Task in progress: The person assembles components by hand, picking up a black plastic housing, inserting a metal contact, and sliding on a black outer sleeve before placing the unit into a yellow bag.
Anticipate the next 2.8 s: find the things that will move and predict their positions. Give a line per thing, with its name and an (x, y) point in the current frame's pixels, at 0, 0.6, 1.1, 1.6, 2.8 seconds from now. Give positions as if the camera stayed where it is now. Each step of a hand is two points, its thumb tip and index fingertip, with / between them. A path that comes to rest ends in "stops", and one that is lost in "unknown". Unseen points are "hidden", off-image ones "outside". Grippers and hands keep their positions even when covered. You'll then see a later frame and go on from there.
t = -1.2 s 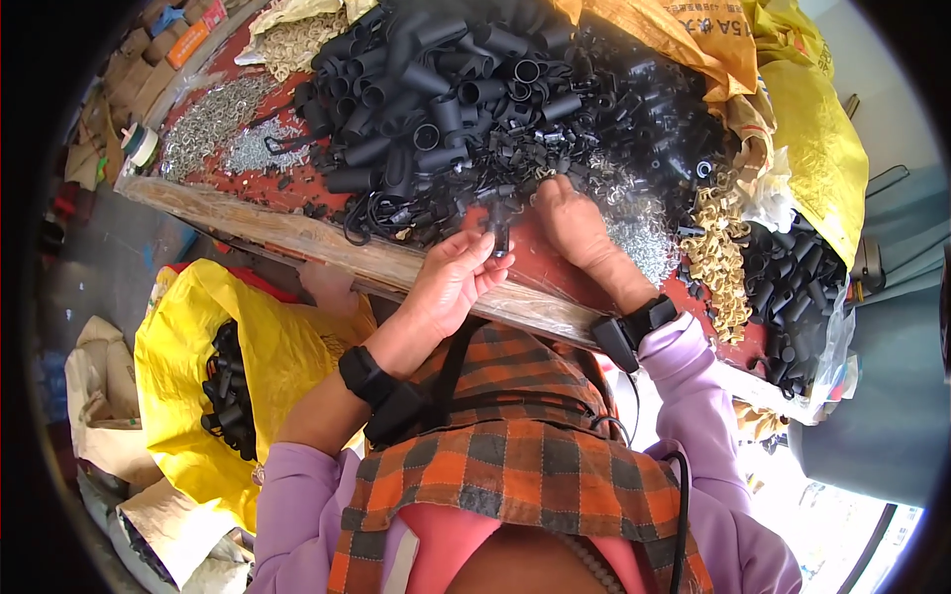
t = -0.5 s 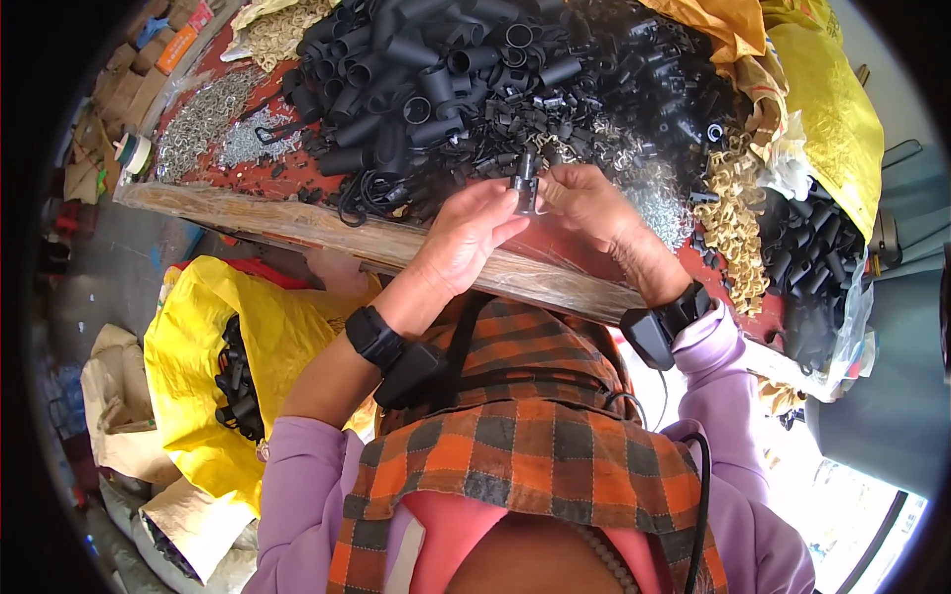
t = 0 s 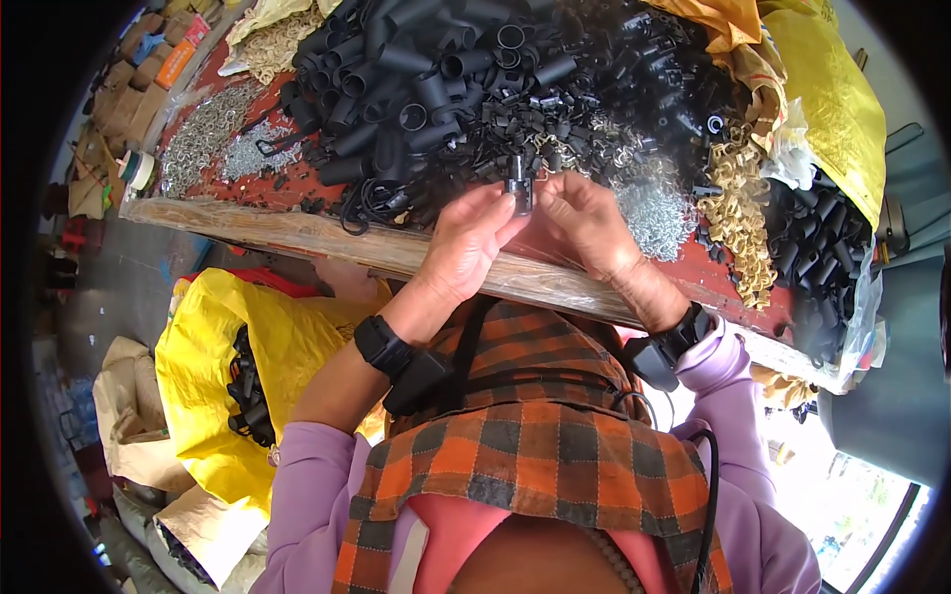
black plastic housing: (519, 187) (511, 193) (545, 217) (547, 217) (571, 230)
left hand: (505, 200)/(517, 187) (493, 200)/(515, 193) (516, 220)/(539, 217) (527, 232)/(544, 221) (558, 235)/(569, 233)
right hand: (541, 196)/(539, 199) (562, 203)/(563, 202) (565, 230)/(572, 219) (571, 244)/(570, 235) (731, 234)/(734, 222)

